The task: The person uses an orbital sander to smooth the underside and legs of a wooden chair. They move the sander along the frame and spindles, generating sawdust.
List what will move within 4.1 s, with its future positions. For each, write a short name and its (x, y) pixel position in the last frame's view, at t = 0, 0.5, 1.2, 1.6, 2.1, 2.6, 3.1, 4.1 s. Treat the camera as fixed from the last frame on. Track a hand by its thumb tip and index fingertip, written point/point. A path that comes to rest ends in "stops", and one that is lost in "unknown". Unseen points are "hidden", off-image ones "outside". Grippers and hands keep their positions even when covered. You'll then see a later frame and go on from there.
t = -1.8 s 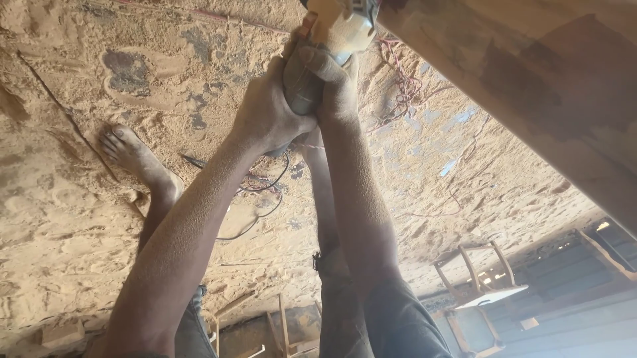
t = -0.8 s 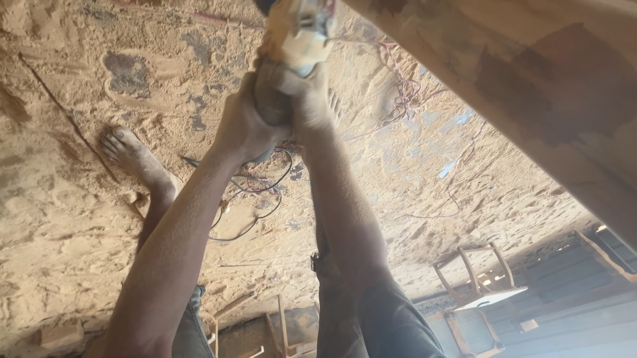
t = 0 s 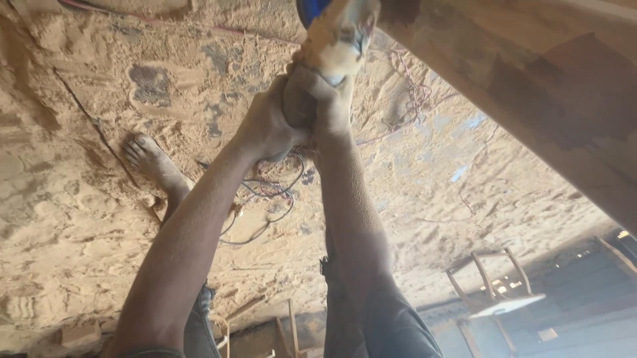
electric sander with blue disc: (328, 55) (338, 26) (240, 47) (239, 42) (161, 52) (227, 54) (296, 65) (265, 41)
left hand: (312, 136)/(298, 87) (330, 121)/(317, 81) (255, 105)/(249, 77) (252, 147)/(219, 82) (194, 129)/(161, 70) (227, 125)/(194, 61) (268, 132)/(250, 84) (280, 156)/(256, 116)
right hand: (300, 76)/(305, 47) (307, 37)/(307, 29) (202, 38)/(216, 29) (210, 70)/(219, 41) (138, 91)/(151, 62) (197, 79)/(211, 36) (258, 89)/(269, 57) (239, 76)/(241, 69)

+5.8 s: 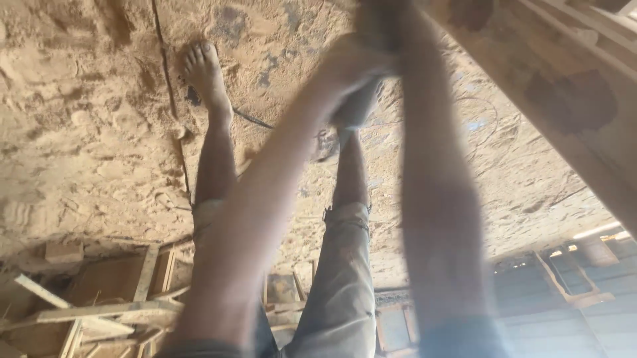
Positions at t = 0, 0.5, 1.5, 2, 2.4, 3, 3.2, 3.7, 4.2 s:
electric sander with blue disc: (378, 25) (336, 37) (351, 77) (328, 48) (323, 24) (305, 18) (300, 18) (361, 41) (368, 31)
left hand: (400, 65)/(380, 66) (341, 108)/(328, 71) (322, 135)/(316, 94) (316, 107)/(308, 67) (322, 78)/(316, 38) (312, 78)/(304, 36) (311, 79)/(309, 43) (339, 100)/(332, 57) (357, 104)/(345, 65)
right hand: outside (313, 55)/(321, 44) (328, 88)/(335, 72) (323, 58)/(318, 40) (299, 48)/(311, 15) (282, 43)/(292, 14) (278, 45)/(291, 18) (327, 60)/(338, 30) (339, 59)/(347, 33)

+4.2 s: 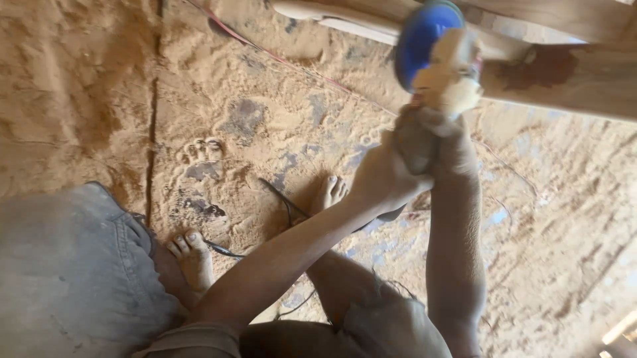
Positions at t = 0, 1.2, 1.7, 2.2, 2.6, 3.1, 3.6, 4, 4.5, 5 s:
electric sander with blue disc: (442, 94) (473, 88) (349, 38) (439, 68) (340, 30) (382, 16) outside (390, 2) outside outside
left hand: (428, 183)/(395, 147) (452, 182)/(415, 147) (382, 143)/(371, 112) (422, 179)/(400, 143) (381, 130)/(374, 102) (411, 130)/(407, 113) (349, 86)/(362, 74) (420, 125)/(418, 87) (324, 88)/(349, 76) (351, 95)/(372, 71)
right hand: (426, 119)/(418, 98) (455, 103)/(445, 94) (331, 66)/(336, 57) (416, 83)/(413, 82) (322, 60)/(331, 51) (366, 42)/(375, 42) (292, 25)/(311, 20) outside outside (332, 7)/(348, 12)

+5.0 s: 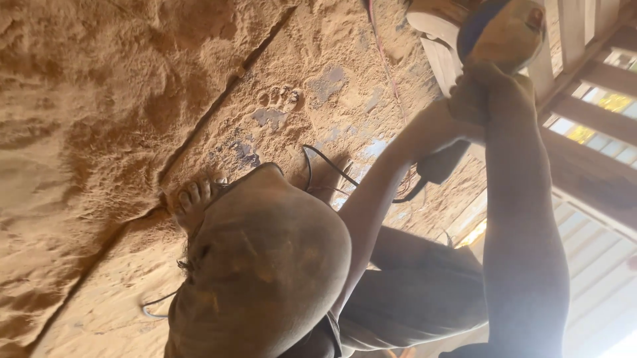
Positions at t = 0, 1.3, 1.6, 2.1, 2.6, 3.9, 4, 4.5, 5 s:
electric sander with blue disc: (495, 58) (517, 73) (522, 88) (501, 68) (497, 119) (452, 105) (466, 111) (451, 103) (428, 96)
left hand: (492, 139)/(487, 124) (513, 151)/(507, 129) (509, 153)/(495, 122) (488, 152)/(466, 101) (468, 177)/(444, 142) (424, 164)/(422, 122) (426, 167)/(416, 129) (422, 162)/(424, 115) (416, 155)/(415, 116)
right hand: (475, 67)/(472, 72) (501, 83)/(495, 82) (503, 92)/(492, 100) (481, 27)/(477, 29) (492, 124)/(482, 116) (423, 117)/(430, 102) (438, 126)/(440, 110) (422, 112)/(434, 99) (402, 109)/(428, 93)

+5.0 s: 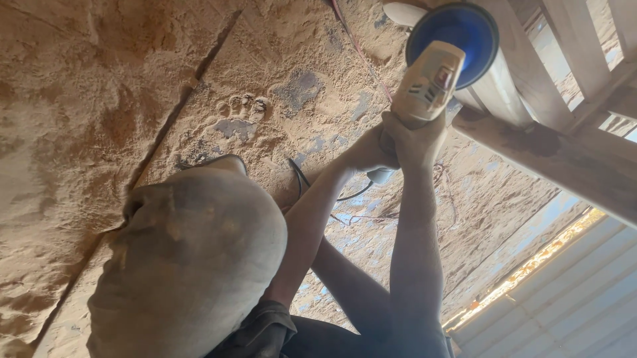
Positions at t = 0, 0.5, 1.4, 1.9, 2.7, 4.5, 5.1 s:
electric sander with blue disc: (420, 99) (480, 138) (456, 107) (467, 92) (438, 29) (512, 103) (550, 234)
left hand: (410, 167)/(412, 123) (419, 185)/(416, 148) (438, 199)/(430, 174) (480, 182)/(450, 165) (482, 91)/(446, 101) (546, 156)/(493, 153) (527, 346)/(476, 265)
right hand: (387, 115)/(420, 96) (456, 148)/(457, 130) (434, 114)/(429, 126) (447, 97)/(443, 106) (405, 18)/(398, 33) unknown

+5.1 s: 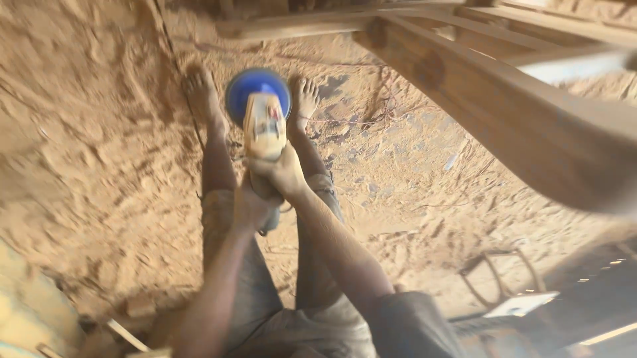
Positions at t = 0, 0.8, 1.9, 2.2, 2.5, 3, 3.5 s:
electric sander with blue disc: (265, 142) (238, 328) outside outside outside outside (309, 170)
left hand: (283, 190)/(260, 163) (259, 347)/(235, 326) outside outside outside outside/(51, 354) (294, 259)/(275, 181)
right hand: (246, 162)/(250, 144) outside/(226, 344) outside outside outside outside (260, 235)/(274, 174)

